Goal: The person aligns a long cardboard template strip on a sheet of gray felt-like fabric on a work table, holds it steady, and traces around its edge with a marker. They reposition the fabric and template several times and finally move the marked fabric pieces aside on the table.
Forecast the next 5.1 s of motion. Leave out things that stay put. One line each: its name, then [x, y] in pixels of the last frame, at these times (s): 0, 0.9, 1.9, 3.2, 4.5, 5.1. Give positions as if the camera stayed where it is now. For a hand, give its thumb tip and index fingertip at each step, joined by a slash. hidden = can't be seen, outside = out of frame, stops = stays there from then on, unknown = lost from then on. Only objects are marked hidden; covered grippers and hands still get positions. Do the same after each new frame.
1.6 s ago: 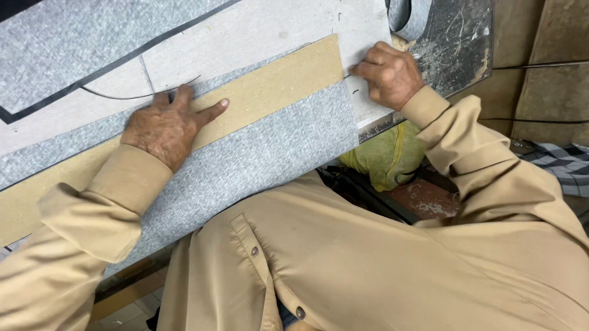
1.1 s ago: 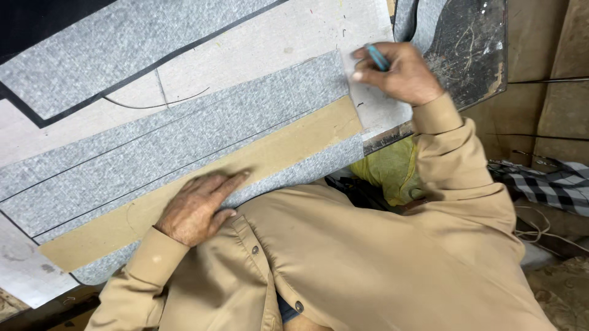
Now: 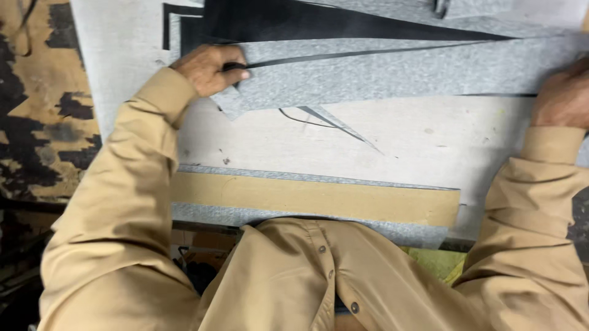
long cardboard template strip: [308, 198] [308, 198] [308, 198] [308, 198] [286, 128] [240, 171]
gray fabric sheet: [308, 217] [308, 217] [278, 197] [288, 188] [263, 195] [300, 211]
bunch of cut gray fabric strips: [396, 74] [333, 76] stops
blue pen-shaped cutter: [536, 163] [395, 147] [474, 235] [478, 219] [405, 170] [349, 248]
left hand: [248, 75]/[242, 71] [158, 182]/[158, 135] [162, 199]/[144, 187] [128, 169]/[127, 177] [140, 160]/[110, 141] [157, 174]/[117, 158]
right hand: [526, 40]/[541, 37] [368, 165]/[375, 135] [454, 221]/[461, 219] [469, 205]/[475, 211] [364, 201]/[365, 157] [351, 238]/[357, 212]

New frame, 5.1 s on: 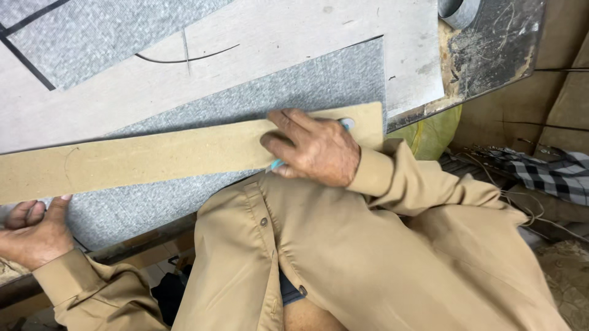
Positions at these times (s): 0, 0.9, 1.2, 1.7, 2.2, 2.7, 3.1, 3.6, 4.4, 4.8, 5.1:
long cardboard template strip: [170, 154] [196, 130] [205, 124] [207, 121] [207, 124] [212, 121] [222, 113] [222, 114] [205, 124] stops
blue pen-shaped cutter: [281, 163] [371, 104] [373, 102] [380, 100] [380, 98] [378, 98] [382, 91] [380, 89] [375, 98] stops
left hand: [67, 197]/[3, 203] [72, 200]/outside [68, 201]/outside [68, 196]/outside [69, 196]/outside [72, 186]/outside [65, 184]/outside [65, 194]/outside [62, 202]/[15, 167] [61, 203]/[17, 167] [69, 195]/[33, 154]
right hand: [279, 153]/[271, 127] [351, 103]/[372, 78] [359, 94]/[376, 72] [365, 91]/[390, 70] [370, 94]/[382, 74] [368, 92]/[380, 80] [368, 96]/[378, 79] [367, 94]/[378, 78] [361, 90]/[377, 74] stops

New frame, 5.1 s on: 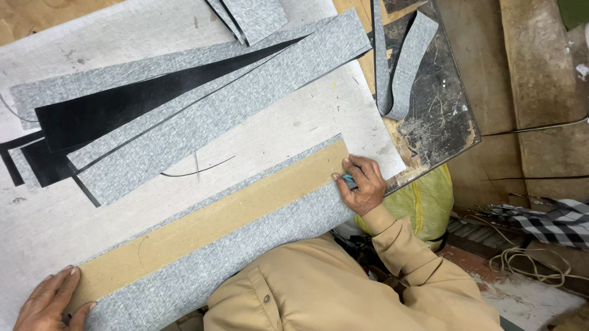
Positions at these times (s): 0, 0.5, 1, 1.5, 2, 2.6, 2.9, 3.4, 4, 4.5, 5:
long cardboard template strip: [214, 218] [216, 220] [221, 221] [223, 219] [225, 217] [223, 218] [224, 218] [225, 222] [225, 222] [222, 226] [219, 226]
blue pen-shaped cutter: [348, 179] [350, 181] [351, 183] [354, 182] [355, 180] [354, 180] [349, 179] [354, 180] [356, 181] [374, 190] [387, 219]
left hand: [98, 297]/[78, 261] [88, 307]/[73, 272] [91, 308]/[75, 281] [94, 309]/[79, 279] [92, 307]/[79, 277] [94, 306]/[78, 278] [91, 308]/[77, 278] [93, 306]/[79, 278] [92, 307]/[79, 280] [89, 315]/[62, 305] [88, 319]/[73, 321]
right hand: [337, 175]/[345, 163] [338, 175]/[345, 164] [334, 179]/[366, 157] [336, 182]/[371, 158] [334, 184]/[370, 158] [334, 185]/[356, 157] [331, 187]/[350, 161] [332, 193]/[361, 162] [334, 195]/[361, 153] [354, 191]/[368, 172] [364, 206]/[369, 201]

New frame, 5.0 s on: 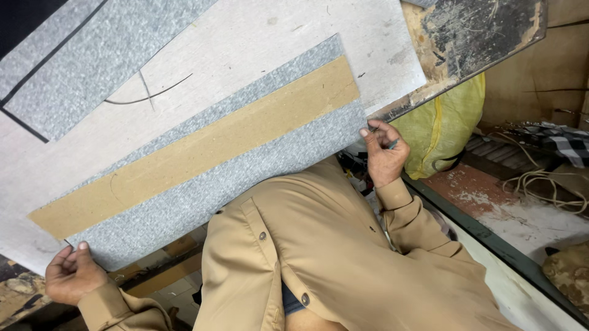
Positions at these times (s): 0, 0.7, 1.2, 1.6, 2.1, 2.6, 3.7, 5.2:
long cardboard template strip: [198, 152] [198, 152] [193, 155] [198, 151] [210, 133] [220, 129] [199, 152] [202, 155]
blue pen-shaped cutter: [390, 144] [367, 131] [358, 109] [359, 107] [366, 96] [365, 93] [363, 109] [369, 107]
left hand: [84, 241]/[69, 243] [81, 241]/[68, 241] [83, 237]/[53, 233] [78, 230]/[50, 225] [63, 230]/[29, 226] [68, 232]/[38, 224] [68, 238]/[50, 227] [75, 226]/[56, 211]
right hand: [364, 129]/[371, 123] [349, 112]/[354, 91] [337, 110]/[344, 77] [338, 103]/[343, 78] [344, 96]/[348, 76] [348, 94]/[349, 75] [344, 114]/[371, 63] [373, 107]/[361, 88]

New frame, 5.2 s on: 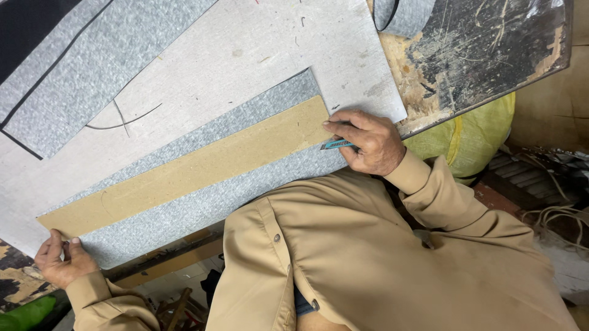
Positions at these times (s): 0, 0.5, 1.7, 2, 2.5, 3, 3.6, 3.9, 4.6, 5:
long cardboard template strip: [184, 175] [183, 174] [168, 177] [171, 176] [163, 182] [163, 176] [164, 180] [159, 185] [166, 182] [174, 178]
blue pen-shaped cutter: [338, 144] [334, 142] [329, 140] [329, 136] [332, 133] [337, 129] [338, 130] [335, 141] [335, 145] [341, 139]
left hand: [72, 233]/[54, 221] [73, 232]/[51, 218] [71, 235]/[45, 223] [71, 238]/[47, 216] [65, 243]/[43, 222] [67, 242]/[45, 224] [76, 240]/[51, 223] [82, 240]/[57, 225] stops
right hand: [344, 143]/[327, 126] [334, 138]/[322, 125] [316, 130]/[316, 126] [314, 130]/[317, 128] [317, 129]/[319, 126] [316, 123]/[322, 118] [326, 131]/[324, 126] [315, 141]/[322, 134] [313, 146]/[322, 133] [322, 140]/[328, 130]

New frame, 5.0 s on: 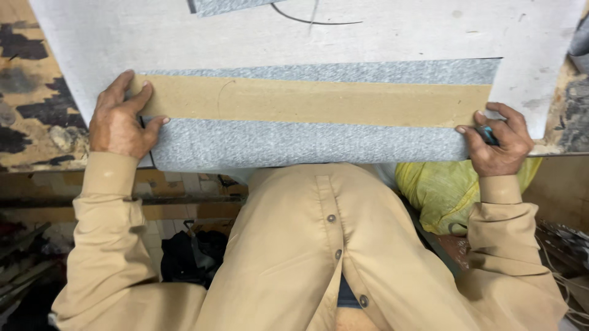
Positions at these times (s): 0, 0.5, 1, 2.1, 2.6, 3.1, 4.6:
long cardboard template strip: [313, 102] [310, 102] [302, 106] [343, 103] [357, 95] [366, 96] [318, 101]
gray fabric sheet: [318, 138] [318, 138] [318, 138] [318, 138] [368, 152] [371, 148] [322, 138]
blue pen-shaped cutter: [488, 135] [485, 135] [490, 138] [509, 135] [488, 170] [488, 165] [480, 149]
left hand: [165, 124]/[148, 89] [160, 126]/[146, 92] [156, 124]/[140, 93] [397, 118]/[428, 116] [415, 122]/[464, 127] [416, 122]/[472, 125] [190, 124]/[170, 106]
right hand: [464, 130]/[477, 123] [461, 127]/[476, 121] [456, 132]/[498, 106] [496, 131]/[512, 100] [471, 153]/[479, 155] [477, 147]/[476, 153] [471, 125]/[479, 118]

